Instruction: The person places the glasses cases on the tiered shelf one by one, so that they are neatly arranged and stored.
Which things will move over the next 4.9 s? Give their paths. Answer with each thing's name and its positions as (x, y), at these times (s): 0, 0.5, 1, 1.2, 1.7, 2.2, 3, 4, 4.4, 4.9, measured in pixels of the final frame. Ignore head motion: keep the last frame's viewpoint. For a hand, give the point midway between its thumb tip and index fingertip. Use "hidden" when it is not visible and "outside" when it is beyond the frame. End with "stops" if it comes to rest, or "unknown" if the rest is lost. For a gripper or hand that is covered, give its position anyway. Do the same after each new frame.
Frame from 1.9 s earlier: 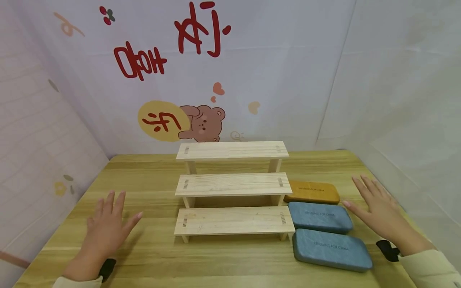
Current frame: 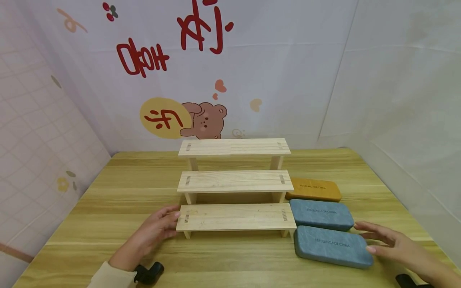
blue glasses case: (333, 246) (333, 246) (333, 246) (333, 246) (333, 244) (336, 243) (341, 213) (294, 163) (269, 150) (249, 141)
left hand: (177, 212) (181, 212) (183, 212) (184, 213) (184, 213) (184, 213) (185, 213) stops
right hand: (364, 234) (358, 243) (353, 247) (352, 249) (355, 245) (358, 240) (365, 214) (314, 161) (289, 147) (269, 138)

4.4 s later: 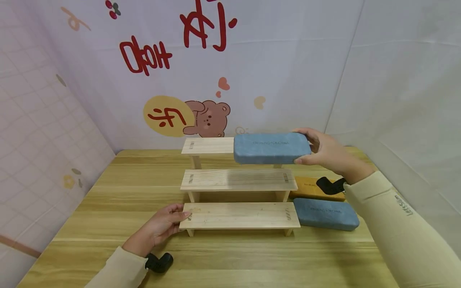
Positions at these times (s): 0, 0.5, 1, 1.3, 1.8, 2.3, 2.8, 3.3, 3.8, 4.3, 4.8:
blue glasses case: (272, 149) (253, 140) (245, 139) stops
right hand: (293, 146) (272, 137) (264, 136) (261, 136) (260, 136) (260, 137) (263, 135) (295, 128) (331, 143) (344, 166) (348, 188)

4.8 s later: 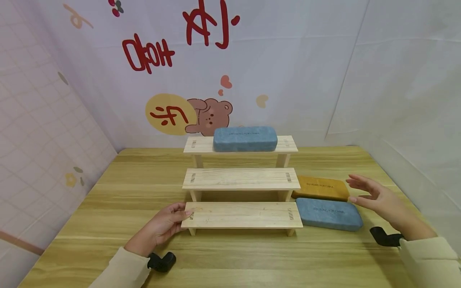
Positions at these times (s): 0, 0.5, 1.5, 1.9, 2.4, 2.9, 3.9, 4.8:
blue glasses case: (329, 214) (329, 214) (330, 214) (330, 214) (331, 211) (340, 206) (323, 178) (273, 171)
right hand: (352, 187) (354, 203) (348, 215) (348, 216) (351, 211) (362, 203) (346, 180) (292, 170)

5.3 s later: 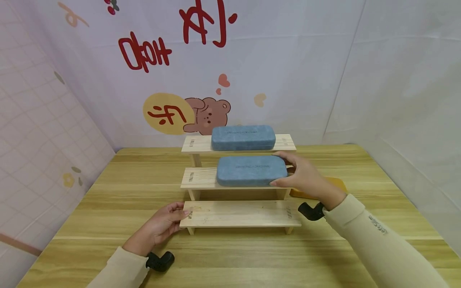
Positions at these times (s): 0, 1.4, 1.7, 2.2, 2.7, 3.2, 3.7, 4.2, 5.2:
right hand: (271, 169) (260, 171) (261, 169) (279, 168) (309, 165) (325, 170) (333, 177) (334, 185) (335, 188)

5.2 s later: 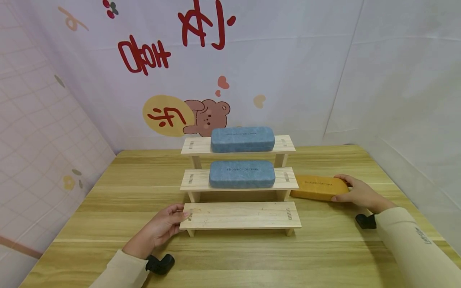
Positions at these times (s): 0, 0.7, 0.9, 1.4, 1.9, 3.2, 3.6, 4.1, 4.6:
orange glasses case: (320, 188) (326, 184) (330, 181) (343, 177) (331, 186) (257, 215) (249, 213) (244, 212) (242, 213)
right hand: (335, 189) (344, 184) (350, 183) (364, 180) (352, 188) (275, 215) (267, 213) (262, 211) (260, 212)

